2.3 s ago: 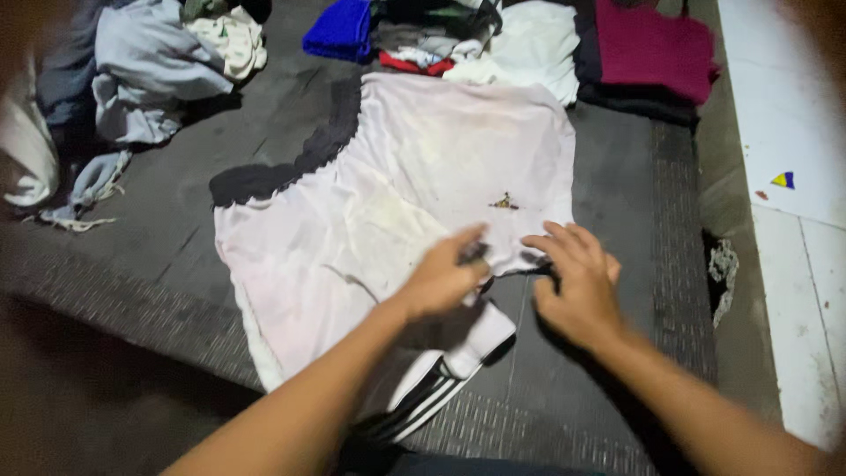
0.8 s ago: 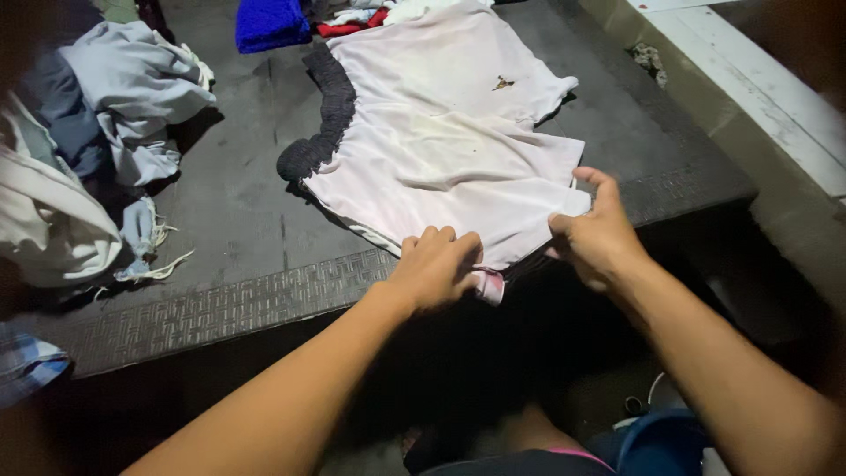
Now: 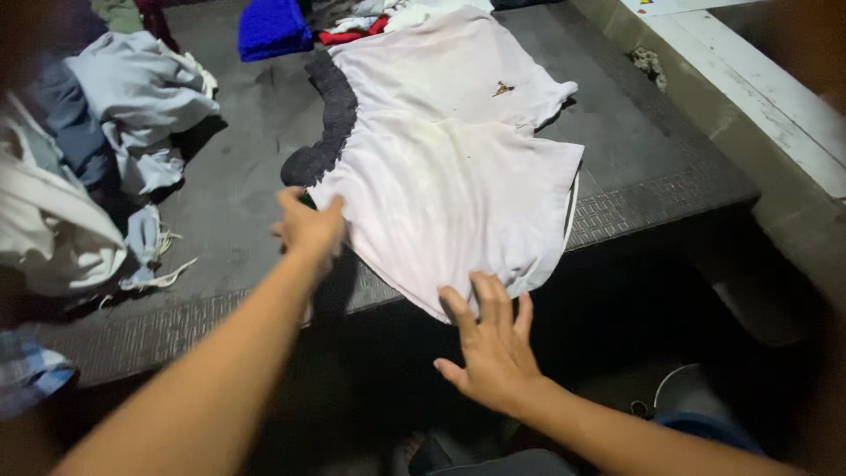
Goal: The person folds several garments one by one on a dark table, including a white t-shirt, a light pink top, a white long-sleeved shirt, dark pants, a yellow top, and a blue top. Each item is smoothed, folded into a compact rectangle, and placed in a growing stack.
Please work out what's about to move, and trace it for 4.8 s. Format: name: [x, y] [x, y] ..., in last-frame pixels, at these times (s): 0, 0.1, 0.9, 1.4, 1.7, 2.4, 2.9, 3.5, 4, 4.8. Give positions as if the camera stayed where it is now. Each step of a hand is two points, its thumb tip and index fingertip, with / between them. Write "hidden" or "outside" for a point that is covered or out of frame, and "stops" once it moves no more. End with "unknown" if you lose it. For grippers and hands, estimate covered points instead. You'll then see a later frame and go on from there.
pale pink shorts with black waistband: [436, 148] [445, 149] [441, 163] [463, 148] [435, 126] [435, 129] [437, 127] [445, 108] [474, 127] [442, 125]
left hand: [346, 202]/[303, 189] [338, 188]/[288, 172] [295, 260]/[304, 250] [302, 143]/[297, 153] [299, 95]/[290, 108] [343, 143]/[317, 164] [335, 160]/[308, 177] [342, 84]/[337, 103] [417, 67]/[391, 85] [390, 93]/[399, 97]
right hand: [438, 359]/[448, 279] [441, 351]/[443, 278] [580, 256]/[561, 242] [532, 43]/[536, 44] outside [533, 90]/[536, 67] [475, 158]/[478, 132] [431, 155]/[442, 101] [562, 115]/[596, 110] [482, 121]/[480, 131]

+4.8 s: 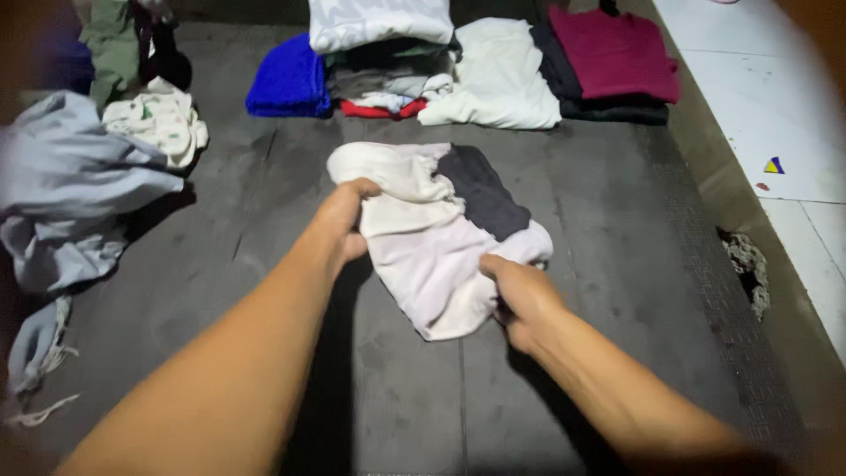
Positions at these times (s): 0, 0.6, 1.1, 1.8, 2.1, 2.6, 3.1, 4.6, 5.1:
pale pink shorts with black waistband: [439, 231] [300, 250] [349, 250] [637, 190] [656, 192] [644, 208] stops
off-white t-shirt with blue-gray trim: outside outside outside outside outside outside outside [354, 287] [419, 266]
left hand: [378, 191]/[395, 189] [290, 213]/[303, 205] [333, 215]/[338, 192] [573, 141]/[577, 106] [578, 137]/[562, 134] [430, 185]/[420, 187] [104, 194]/[68, 170] [246, 310]/[263, 295] [227, 133]/[274, 150]
right hand: [478, 261]/[475, 265] [381, 252]/[373, 258] [433, 275]/[425, 269] [673, 210]/[653, 201] [686, 217]/[658, 216] [566, 235]/[655, 240] [279, 243]/[336, 189] [549, 168]/[491, 162] [566, 256]/[563, 261]

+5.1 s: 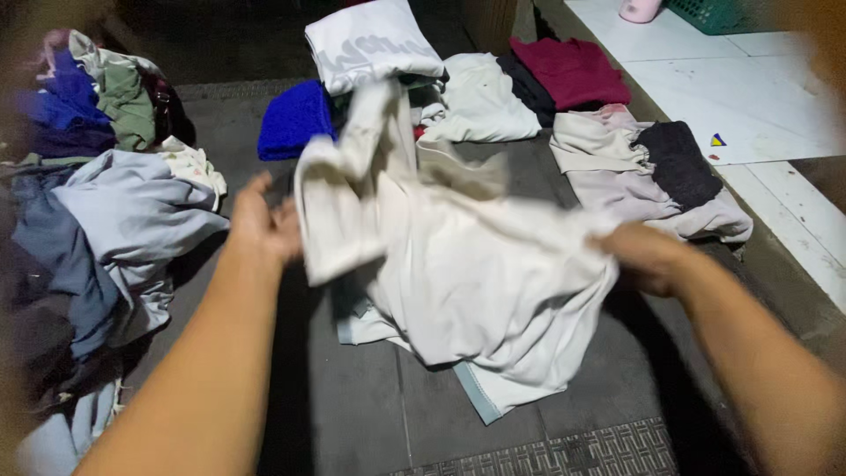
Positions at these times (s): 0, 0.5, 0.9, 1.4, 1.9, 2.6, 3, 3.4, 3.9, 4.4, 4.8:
off-white t-shirt with blue-gray trim: [463, 264] [478, 273] [458, 282] [446, 266] [443, 271] [407, 280] [427, 276] [413, 271] [441, 282] [416, 182] [428, 238]
left hand: [267, 167]/[308, 179] [392, 261]/[367, 265] [313, 213]/[336, 205] [163, 221]/[209, 210] [264, 289]/[285, 290] [281, 270]/[348, 264] [370, 266]/[396, 288] [231, 219]/[295, 227] [275, 264]/[305, 251] [201, 81]/[212, 72] [171, 278]/[196, 270]
right hand: [588, 237]/[582, 244] [549, 231]/[568, 204] [513, 261]/[522, 263] [664, 145]/[640, 145] [621, 228]/[655, 193] [530, 193]/[532, 175] [515, 242]/[539, 244] [558, 197]/[525, 197] [587, 251]/[563, 259] [616, 56]/[599, 44] [668, 189]/[644, 186]

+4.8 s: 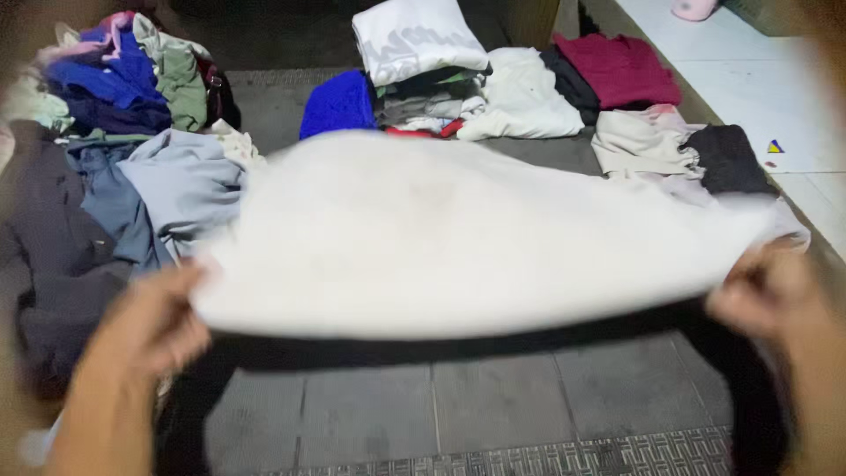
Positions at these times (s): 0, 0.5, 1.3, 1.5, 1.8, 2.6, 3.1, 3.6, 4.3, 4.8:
off-white t-shirt with blue-gray trim: [456, 238] [465, 291] [466, 243] [453, 240] [450, 226] [457, 332] [457, 335] [480, 324] [547, 300] [518, 256]
left hand: [208, 263]/[230, 257] [256, 298]/[273, 317] [204, 253]/[207, 194] [154, 247]/[168, 230] [149, 200]/[155, 209] [437, 197]/[427, 196] [469, 202]/[468, 215] [423, 268]/[460, 235] [484, 254]/[537, 189] [412, 194]/[417, 185]
right hand: [709, 200]/[683, 196] [674, 302]/[661, 303] [715, 239]/[715, 188] [771, 236]/[757, 216] [794, 197]/[778, 208] [498, 196]/[504, 211] [461, 225]/[453, 223] [498, 226]/[481, 229] [664, 136]/[649, 170] [628, 117]/[605, 125]

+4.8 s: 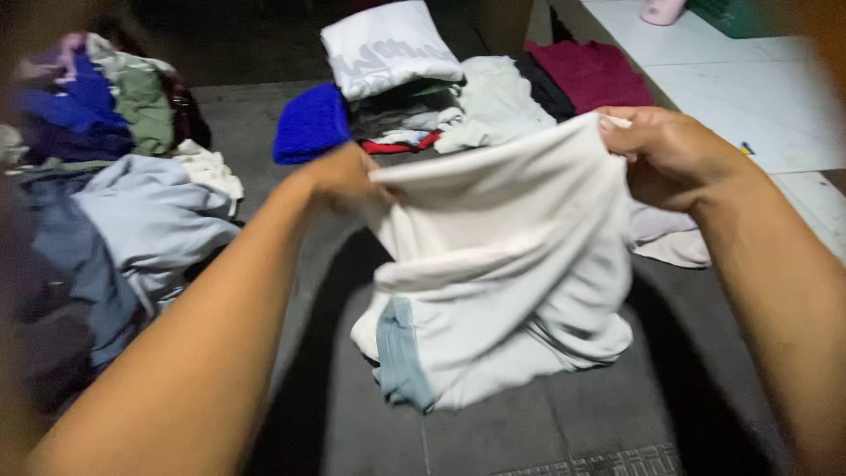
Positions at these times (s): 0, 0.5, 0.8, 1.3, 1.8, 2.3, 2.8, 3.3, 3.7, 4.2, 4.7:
off-white t-shirt with blue-gray trim: [500, 264] [428, 86] [404, 307] [410, 310] [402, 305] [405, 307] [379, 306] [389, 311] [388, 319] [404, 305] [400, 309]
left hand: [393, 205]/[398, 196] [230, 23]/[229, 4] [291, 416]/[295, 417] [327, 262]/[297, 238] [503, 381]/[476, 306] [504, 438]/[483, 335] [459, 435]/[456, 379] [384, 321]/[364, 295] [384, 285]/[371, 273] [363, 289]/[356, 293] [358, 322]/[347, 337]
right hand: [599, 126]/[579, 134] [614, 12]/[597, 5] [534, 367]/[514, 379] [530, 256]/[557, 281] [529, 231]/[561, 233] [505, 208]/[506, 197] [399, 331]/[386, 299] [468, 322]/[464, 287] [413, 321]/[406, 282] [558, 230]/[550, 233] [455, 326]/[447, 286]

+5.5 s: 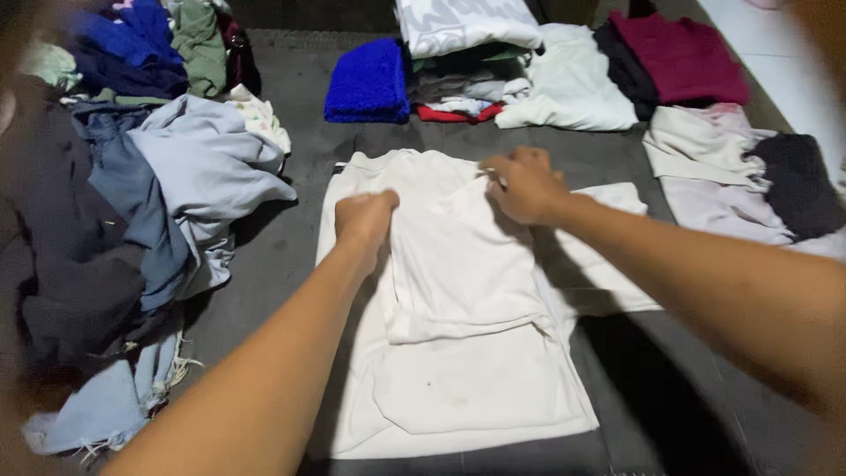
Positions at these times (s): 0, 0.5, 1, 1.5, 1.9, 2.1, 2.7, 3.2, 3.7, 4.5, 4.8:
off-white t-shirt with blue-gray trim: [452, 297] [441, 297] [447, 306] [456, 304] [443, 304] [452, 308] [436, 309] [437, 305] [415, 314] [412, 306] [412, 299]
left hand: [394, 201]/[390, 214] [382, 226]/[343, 200] [388, 294]/[379, 299] [442, 309]/[418, 268] outside/[606, 370] outside/[587, 376] [464, 365]/[457, 355] [405, 300]/[384, 299] [378, 267]/[365, 264] [350, 446]/[378, 393] [334, 401]/[348, 383]
right hand: [490, 194]/[483, 171] [480, 183]/[486, 157] [501, 313]/[497, 297] [645, 283]/[698, 274] [676, 260]/[660, 260] [684, 227]/[664, 221] [409, 302]/[411, 288] [555, 351]/[568, 315] [515, 411]/[520, 393] [529, 410]/[481, 375] [536, 403]/[504, 377]

